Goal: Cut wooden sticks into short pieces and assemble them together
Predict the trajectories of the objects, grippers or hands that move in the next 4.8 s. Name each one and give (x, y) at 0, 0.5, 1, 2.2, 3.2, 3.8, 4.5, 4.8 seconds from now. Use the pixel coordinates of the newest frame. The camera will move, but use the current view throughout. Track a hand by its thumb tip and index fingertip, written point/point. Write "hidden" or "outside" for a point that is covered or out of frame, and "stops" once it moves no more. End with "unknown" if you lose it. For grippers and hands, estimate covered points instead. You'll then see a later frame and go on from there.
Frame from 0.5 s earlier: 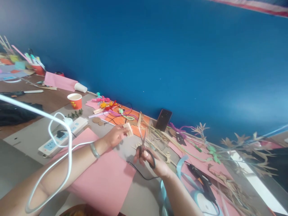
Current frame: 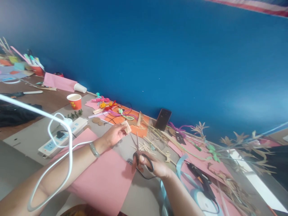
black-handled scissors: (140, 155) (140, 156) (141, 156) (139, 154) (140, 153) (150, 143) (152, 142) (150, 144)
flat wooden stick piece: (127, 127) (127, 127) (127, 127) (131, 133) (131, 137) (135, 142) stops
short wooden stick offcut: hidden hidden hidden hidden hidden hidden (125, 130) (126, 136)
left hand: (127, 124)/(126, 126) (128, 125)/(127, 126) (126, 125)/(126, 127) (133, 135)/(129, 128) (135, 140)/(132, 132) (134, 144)/(133, 138) (126, 135)/(126, 133) (136, 142)/(134, 141)
right hand: (140, 156)/(137, 168) (141, 157)/(141, 165) (141, 157)/(138, 165) (142, 151)/(135, 164) (141, 148)/(139, 167) (139, 145)/(144, 147) (141, 145)/(147, 144) (138, 145)/(145, 146)

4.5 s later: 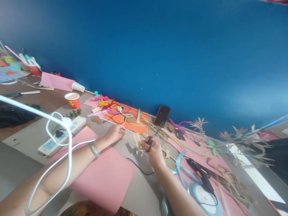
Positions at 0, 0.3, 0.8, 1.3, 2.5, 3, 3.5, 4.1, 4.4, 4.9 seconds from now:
black-handled scissors: (152, 139) (149, 141) (152, 139) (150, 140) (147, 140) (158, 135) (151, 146) (151, 140) stops
flat wooden stick piece: (137, 140) (135, 141) (138, 139) (135, 140) (135, 140) (131, 136) (131, 136) (135, 141) stops
left hand: (125, 132)/(126, 131) (135, 139)/(133, 138) (130, 135)/(132, 134) (136, 139)/(135, 139) (137, 142)/(135, 142) (134, 138)/(131, 138) (135, 137)/(131, 138) (137, 142)/(135, 142) (135, 140)/(134, 139) (137, 142)/(135, 140)
right hand: (140, 142)/(147, 141) (138, 142)/(144, 142) (141, 140)/(147, 141) (139, 142)/(144, 143) (137, 144)/(143, 144) (148, 131)/(152, 135) (143, 149)/(150, 149) (140, 143)/(146, 143) stops

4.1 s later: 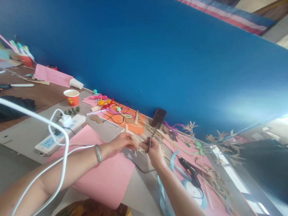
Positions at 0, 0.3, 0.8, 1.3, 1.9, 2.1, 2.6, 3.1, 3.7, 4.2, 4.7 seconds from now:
black-handled scissors: (150, 140) (149, 139) (149, 141) (151, 140) (145, 150) stops
flat wooden stick piece: (135, 141) (136, 140) (134, 139) (136, 140) (131, 132) (132, 132) (131, 133) (131, 133) (131, 135) (132, 137) (132, 139)
left hand: (138, 142)/(135, 142) (136, 140)/(134, 139) (138, 142)/(135, 140) (137, 138)/(135, 139) (133, 132)/(129, 128) (134, 134)/(130, 129) (134, 137)/(131, 130) (134, 137)/(132, 130) (136, 140)/(133, 133) (137, 143)/(134, 136) (137, 144)/(133, 136)
right hand: (141, 143)/(145, 143) (139, 141)/(144, 141) (139, 142)/(144, 142) (141, 141)/(145, 142) (142, 152)/(149, 155) (141, 153)/(149, 155) (139, 154)/(148, 156) (140, 154)/(149, 156) (139, 154)/(148, 157) stops

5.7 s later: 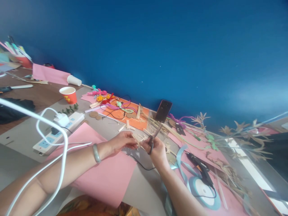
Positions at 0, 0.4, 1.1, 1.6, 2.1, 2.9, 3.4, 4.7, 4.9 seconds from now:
black-handled scissors: (153, 139) (153, 139) (146, 148) (145, 148) (145, 147) (146, 147) (146, 148) (154, 140) (154, 140)
flat wooden stick piece: (137, 139) (137, 138) (133, 130) (133, 131) (133, 131) (134, 131) (135, 136) (138, 141) (139, 141)
left hand: (138, 141)/(136, 141) (138, 139)/(135, 139) (134, 132)/(133, 133) (134, 133)/(133, 134) (134, 133)/(133, 134) (135, 134)/(133, 136) (137, 138)/(134, 140) (139, 141)/(138, 143) (139, 139)/(137, 142)
right hand: (141, 143)/(147, 142) (142, 141)/(148, 141) (141, 152)/(151, 154) (141, 153)/(152, 154) (142, 153)/(152, 154) (144, 150)/(153, 153) (142, 152)/(151, 154) (142, 143)/(148, 143) (142, 143)/(147, 143)

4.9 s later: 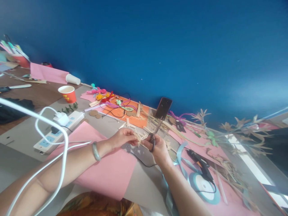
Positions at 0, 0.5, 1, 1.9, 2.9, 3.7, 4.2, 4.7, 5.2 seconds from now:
black-handled scissors: (154, 137) (152, 138) (150, 142) (147, 145) (146, 144) (147, 145) (151, 145) (154, 143) (144, 144)
flat wooden stick piece: (139, 139) (137, 136) (135, 129) (135, 129) (135, 131) (136, 135) (137, 138) (137, 137) (141, 137)
left hand: (139, 137)/(137, 139) (139, 139)/(136, 137) (134, 129)/(134, 130) (135, 130)/(134, 131) (136, 133)/(135, 134) (138, 136)/(135, 137) (139, 138)/(136, 141) (134, 137)/(137, 135) (127, 131)/(131, 130)
right hand: (142, 140)/(148, 140) (141, 140)/(147, 140) (146, 146)/(152, 146) (144, 150)/(153, 150) (143, 148)/(151, 149) (146, 150)/(152, 148) (147, 148)/(156, 151) (150, 147)/(157, 149) (143, 147)/(142, 145)

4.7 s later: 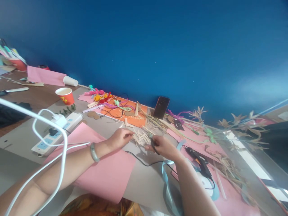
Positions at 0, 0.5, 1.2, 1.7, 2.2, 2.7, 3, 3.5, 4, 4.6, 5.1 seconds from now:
black-handled scissors: (152, 142) (142, 143) (158, 132) (146, 142) (152, 136) (150, 138) (151, 137) (148, 139) (142, 143) stops
flat wooden stick piece: (135, 136) (139, 136) (146, 135) (140, 139) (138, 137) (137, 136) (138, 142) (132, 129) (130, 125) stops
short wooden stick offcut: (126, 121) (127, 122) (130, 125) (130, 125) (130, 125) (130, 125) (130, 125) (130, 125) hidden hidden hidden
left hand: (132, 137)/(136, 135) (125, 131)/(129, 130) (135, 143)/(147, 138) (140, 142)/(138, 140) (137, 137)/(136, 138) (140, 141)/(137, 137) (139, 140)/(135, 142) (136, 132)/(134, 134) (132, 126)/(129, 126) (134, 129)/(130, 128) (134, 129)/(130, 129)
right hand: (148, 146)/(155, 148) (141, 146)/(141, 144) (148, 131)/(152, 136) (139, 143)/(144, 144) (140, 140)/(145, 140) (139, 142)/(145, 140) (140, 141)/(146, 140) (140, 140)/(145, 141) (138, 148)/(145, 149) (138, 148)/(147, 150) (138, 148)/(149, 150)

